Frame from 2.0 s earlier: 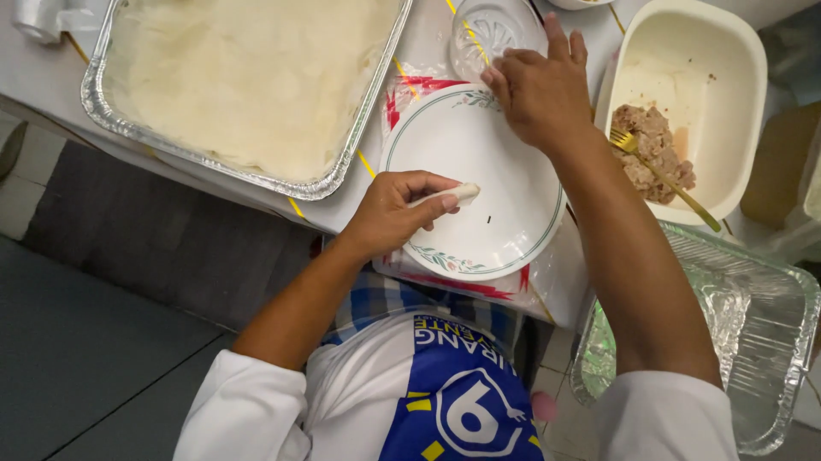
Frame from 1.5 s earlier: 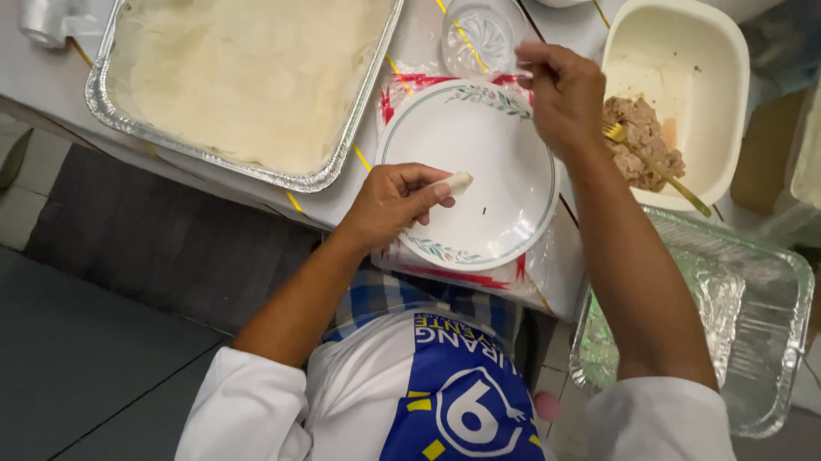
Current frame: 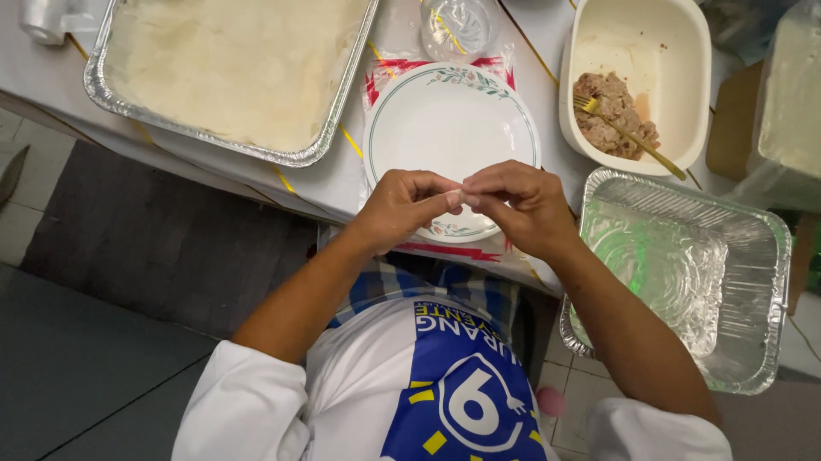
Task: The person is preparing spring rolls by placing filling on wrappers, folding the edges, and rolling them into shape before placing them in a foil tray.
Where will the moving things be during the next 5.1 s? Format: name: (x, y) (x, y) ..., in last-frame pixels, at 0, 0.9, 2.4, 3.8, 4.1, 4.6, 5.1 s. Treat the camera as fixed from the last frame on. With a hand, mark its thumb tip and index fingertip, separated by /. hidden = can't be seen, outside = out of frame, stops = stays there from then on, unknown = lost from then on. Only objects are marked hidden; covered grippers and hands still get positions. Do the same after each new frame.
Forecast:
right hand: (467, 200)/(464, 188) (468, 215)/(464, 198) (475, 209)/(467, 194) (463, 219)/(463, 195) (472, 209)/(484, 177) (475, 208)/(481, 200) (470, 214)/(489, 182)

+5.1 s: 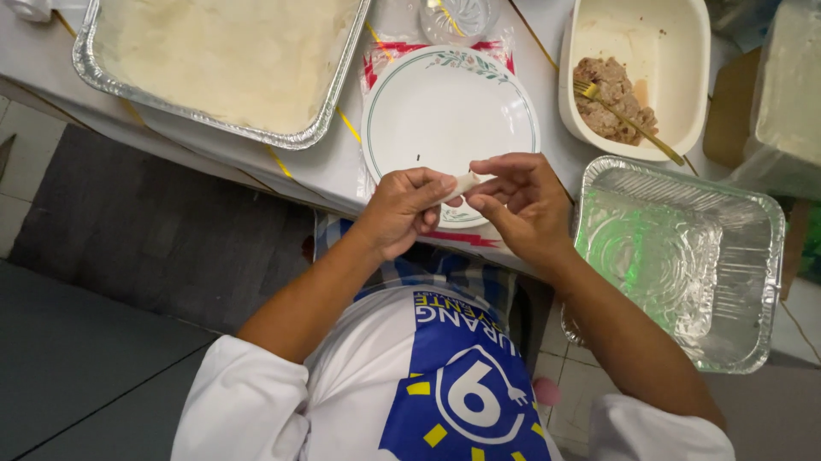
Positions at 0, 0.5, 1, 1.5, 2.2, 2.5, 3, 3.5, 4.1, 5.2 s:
rolled spring roll: (457, 187) (457, 195) (455, 203) (445, 202) (446, 200) (443, 204) (445, 202) (443, 204) (442, 204) (447, 198)
left hand: (454, 183)/(455, 187) (458, 191)/(458, 194) (459, 195)/(460, 196) (464, 210)/(466, 182) (456, 207)/(458, 188) (457, 213)/(459, 180) (453, 211)/(455, 191) (457, 219)/(458, 184) (452, 211)/(456, 182) (455, 204)/(453, 185)
right hand: (471, 198)/(490, 165) (470, 196)/(479, 188) (460, 209)/(468, 186) (467, 192)/(469, 179) (463, 213)/(464, 187) (466, 210)/(462, 197) (466, 217)/(466, 189) (468, 208)/(464, 195) (466, 210)/(462, 192) (473, 200)/(481, 190)

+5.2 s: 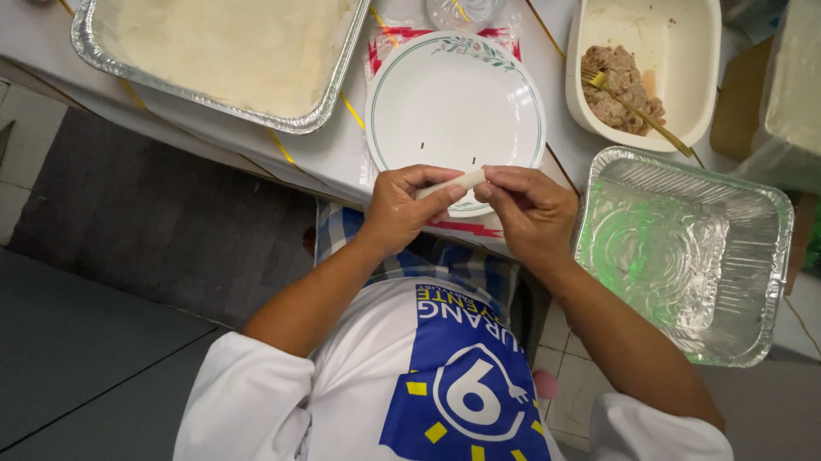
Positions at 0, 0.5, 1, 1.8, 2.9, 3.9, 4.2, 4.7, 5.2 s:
rolled spring roll: (453, 184) (452, 185) (450, 190) (457, 193) (461, 193) (460, 196) (457, 195) (462, 196) (465, 198)
left hand: (461, 191)/(459, 172) (460, 191)/(458, 174) (467, 202)/(468, 176) (464, 199)/(467, 181) (460, 199)/(462, 178) (464, 199)/(467, 180) (467, 206)/(470, 177) (466, 202)/(472, 183) (468, 203)/(476, 184)
right hand: (480, 187)/(488, 176) (476, 189)/(485, 171) (474, 193)/(472, 181) (469, 207)/(470, 180) (469, 203)/(466, 185) (475, 203)/(475, 181) (473, 202)/(474, 186) (474, 206)/(477, 184) (478, 204)/(482, 177)

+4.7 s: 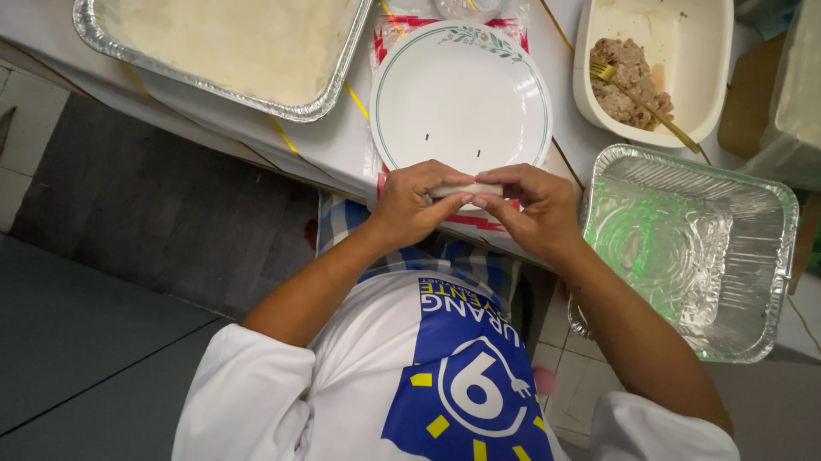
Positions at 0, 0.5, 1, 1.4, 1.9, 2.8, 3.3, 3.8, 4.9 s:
rolled spring roll: (466, 190) (469, 191) (470, 190) (467, 188) (466, 189) (472, 185) (483, 185) (545, 180) (641, 194)
left hand: (470, 196)/(476, 176) (472, 196)/(481, 177) (470, 197)/(478, 176) (467, 194)/(475, 176) (467, 193)/(475, 175) (466, 198)/(469, 171) (469, 202)/(470, 166) (488, 210)/(475, 130) (586, 283)/(620, 259)
right hand: (478, 199)/(482, 177) (482, 197)/(487, 170) (479, 200)/(484, 165) (485, 194)/(489, 171) (479, 198)/(481, 177) (484, 191)/(488, 171) (500, 190)/(500, 171) (570, 187)/(571, 168) (652, 202)/(655, 193)

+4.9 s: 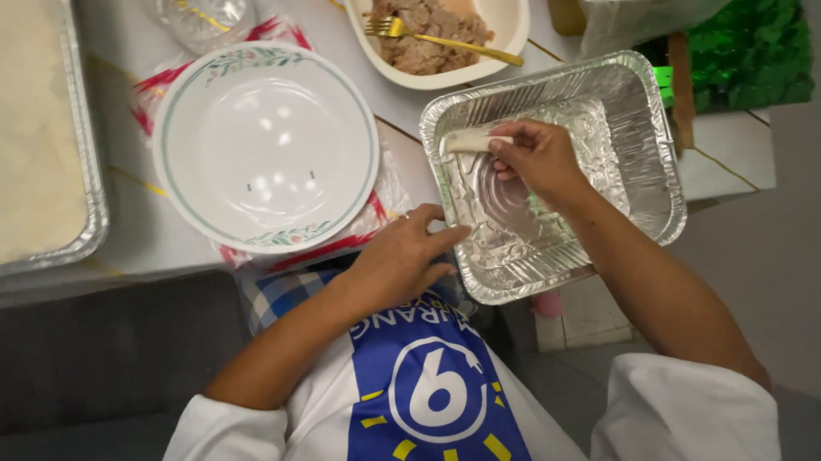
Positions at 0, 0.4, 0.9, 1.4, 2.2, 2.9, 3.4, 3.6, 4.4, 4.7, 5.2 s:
rolled spring roll: (480, 142) (503, 133) (503, 126) (501, 122) (497, 119) (509, 119) (511, 118) (511, 119) (502, 121) stops
left hand: (450, 270)/(467, 233) (468, 244)/(485, 211) (472, 239)/(490, 207) (473, 242)/(489, 206) (474, 243)/(489, 206) (483, 239)/(501, 200) stops
right hand: (491, 146)/(493, 134) (515, 139)/(518, 127) (513, 127)/(514, 114) (506, 143)/(520, 103) (491, 140)/(530, 105) (530, 142)/(546, 114) (534, 138)/(547, 109) (536, 136)/(552, 106) (507, 136)/(507, 114) (506, 135)/(511, 119) (509, 126)/(511, 115)

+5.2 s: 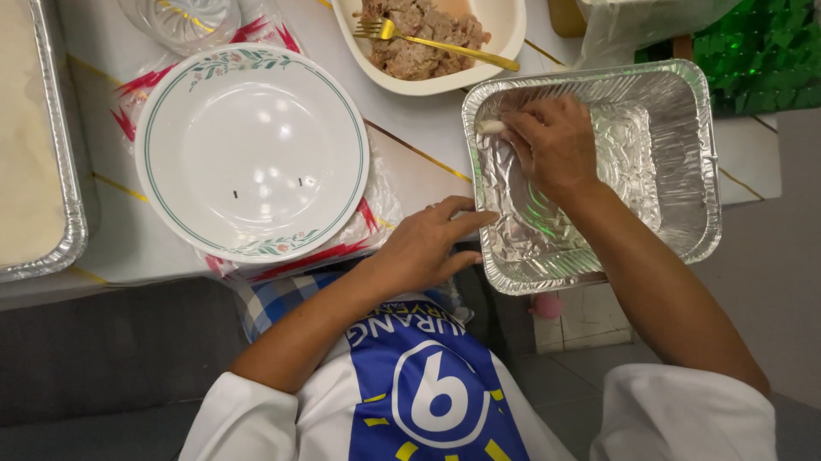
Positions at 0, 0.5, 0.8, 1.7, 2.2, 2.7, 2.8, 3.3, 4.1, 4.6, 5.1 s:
rolled spring roll: (498, 127) (503, 128) (507, 130) (506, 135) (511, 182) (389, 196) (396, 199) (486, 170) (474, 155) (542, 165) (533, 202)
small foil tray: (590, 177) (590, 177) (590, 177) (592, 184) (581, 231) (471, 235) (476, 242) (559, 216) stops
left hand: (480, 256)/(494, 215) (481, 257)/(495, 216) (481, 258)/(496, 216) (478, 263)/(495, 234) (462, 303)/(483, 284) (354, 347)/(373, 328) (364, 342)/(379, 321) (453, 303)/(461, 278) (436, 289)/(457, 234) (460, 269)/(458, 214) (524, 240)/(517, 193)
right hand: (507, 133)/(509, 123) (507, 139)/(511, 125) (503, 139)/(506, 120) (509, 154)/(514, 125) (735, 212)/(789, 173) (719, 247)/(736, 233) (711, 239)/(728, 226) (550, 207)/(554, 189) (481, 163)/(478, 149) (535, 174)/(544, 155) (534, 204)/(542, 192)

